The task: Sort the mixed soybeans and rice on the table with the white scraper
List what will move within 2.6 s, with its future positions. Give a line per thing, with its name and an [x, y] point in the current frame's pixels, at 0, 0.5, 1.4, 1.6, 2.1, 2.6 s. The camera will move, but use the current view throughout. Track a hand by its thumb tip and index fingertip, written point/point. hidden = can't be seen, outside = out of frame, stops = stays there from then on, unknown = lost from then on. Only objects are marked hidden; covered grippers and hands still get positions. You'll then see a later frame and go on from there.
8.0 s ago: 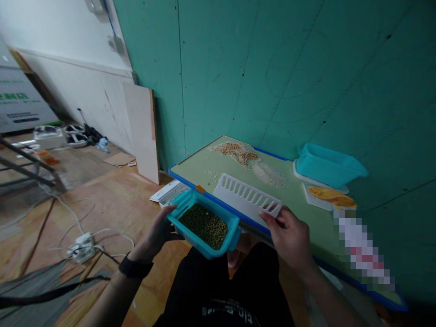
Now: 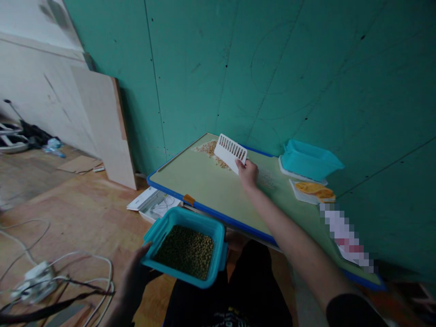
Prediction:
white slotted scraper: [230, 153] [229, 155] [215, 149] [213, 150] [213, 154] [206, 151]
teal plastic tub of soybeans: [185, 247] [181, 244] [179, 246] [179, 246] [177, 245] [172, 228]
left hand: [148, 243]/[154, 242] [149, 247]/[150, 243] [142, 242]/[148, 244] [141, 243]/[148, 243] [137, 244]/[143, 243] [132, 226]/[135, 221]
right hand: [237, 161]/[236, 166] [237, 163]/[236, 167] [224, 155]/[224, 156] [222, 153]/[223, 152] [220, 156]/[222, 154] [216, 155]/[218, 152]

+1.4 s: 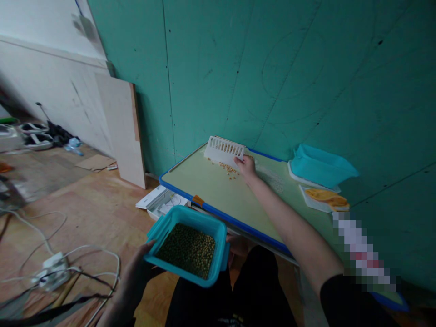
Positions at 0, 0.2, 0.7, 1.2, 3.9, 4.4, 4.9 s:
white slotted scraper: [224, 152] [222, 153] [222, 157] [216, 154] [236, 165] [236, 168] [236, 173]
teal plastic tub of soybeans: [187, 246] [187, 246] [185, 244] [180, 227] hidden hidden hidden
loose yellow soybeans: [229, 170] [228, 170] [229, 172] [226, 172] [226, 174] [226, 176] [223, 182]
left hand: [153, 239]/[158, 242] [152, 240]/[158, 241] [149, 240]/[153, 240] [144, 223]/[147, 218] unknown
right hand: [232, 158]/[232, 159] [231, 156]/[231, 155] [229, 159]/[231, 157] [225, 158]/[227, 155] [244, 171]/[246, 169] [245, 174]/[247, 172] [245, 180]/[247, 176]

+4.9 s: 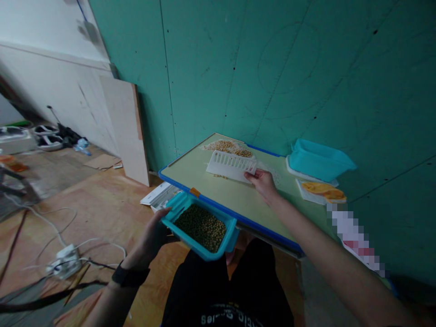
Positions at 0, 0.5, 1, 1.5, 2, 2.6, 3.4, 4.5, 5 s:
white slotted scraper: [232, 167] [236, 184] [225, 194] [244, 159] [244, 161] [241, 162] [232, 167] [216, 180] [209, 171]
teal plastic tub of soybeans: hidden [204, 226] [207, 226] [205, 229] [197, 232] [199, 235] [196, 228] [192, 220] [186, 217]
loose yellow soybeans: [221, 176] [219, 190] [226, 166] [226, 166] [226, 166] [227, 171] [226, 179] [224, 168] [224, 168]
right hand: [240, 173]/[243, 170] [246, 193]/[246, 191] [238, 202]/[236, 200] [251, 165]/[252, 166] [252, 168]/[251, 171] [249, 168]/[249, 172] [242, 174]/[242, 175] [228, 190]/[225, 188] [220, 182]/[218, 181]

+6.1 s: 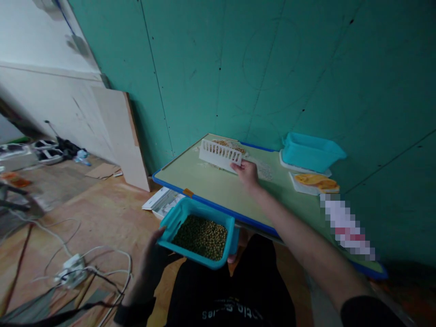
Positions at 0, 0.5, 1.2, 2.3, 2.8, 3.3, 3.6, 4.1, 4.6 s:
white slotted scraper: [220, 156] [229, 156] [226, 157] [219, 163] [219, 165] [245, 176] [249, 184] [248, 205] [233, 173]
teal plastic tub of soybeans: [198, 233] [205, 237] [206, 238] [206, 238] [207, 239] [209, 235] [211, 231] [214, 230] [209, 229]
loose yellow soybeans: [216, 167] [217, 167] [220, 170] [221, 178] [222, 180] [222, 181] [226, 187] [220, 204] [220, 150]
left hand: [166, 229]/[172, 228] [171, 232]/[175, 230] [171, 233]/[174, 231] [172, 230]/[176, 233] [174, 231]/[178, 232] [177, 227]/[185, 227] [179, 219]/[189, 223] [184, 214]/[193, 214] [179, 214]/[188, 217]
right hand: [228, 164]/[228, 164] [237, 163]/[238, 165] [235, 164]/[237, 165] [227, 168]/[230, 166] [227, 171]/[230, 168] [254, 183]/[255, 183] [259, 193]/[260, 194] [261, 215]/[258, 215] [243, 181]/[244, 181]

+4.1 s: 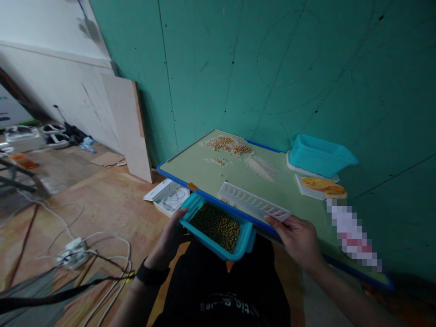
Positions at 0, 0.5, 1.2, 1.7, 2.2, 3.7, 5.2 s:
white slotted scraper: [253, 204] [240, 171] [231, 152] [224, 151] [222, 153] [221, 154] [214, 159]
teal plastic tub of soybeans: [216, 226] [210, 225] [206, 225] [202, 232] stops
loose yellow soybeans: [225, 201] [228, 146] [228, 146] [217, 163] [215, 166] [216, 169] [213, 176]
left hand: [187, 208]/[195, 208] [182, 207]/[190, 211] [176, 210]/[182, 215] [169, 224]/[174, 223] stops
right hand: [266, 215]/[263, 215] [249, 180]/[249, 180] [237, 157]/[240, 160] [230, 156]/[234, 158] [228, 158]/[232, 160] [227, 160]/[232, 160] [223, 166]/[226, 164]

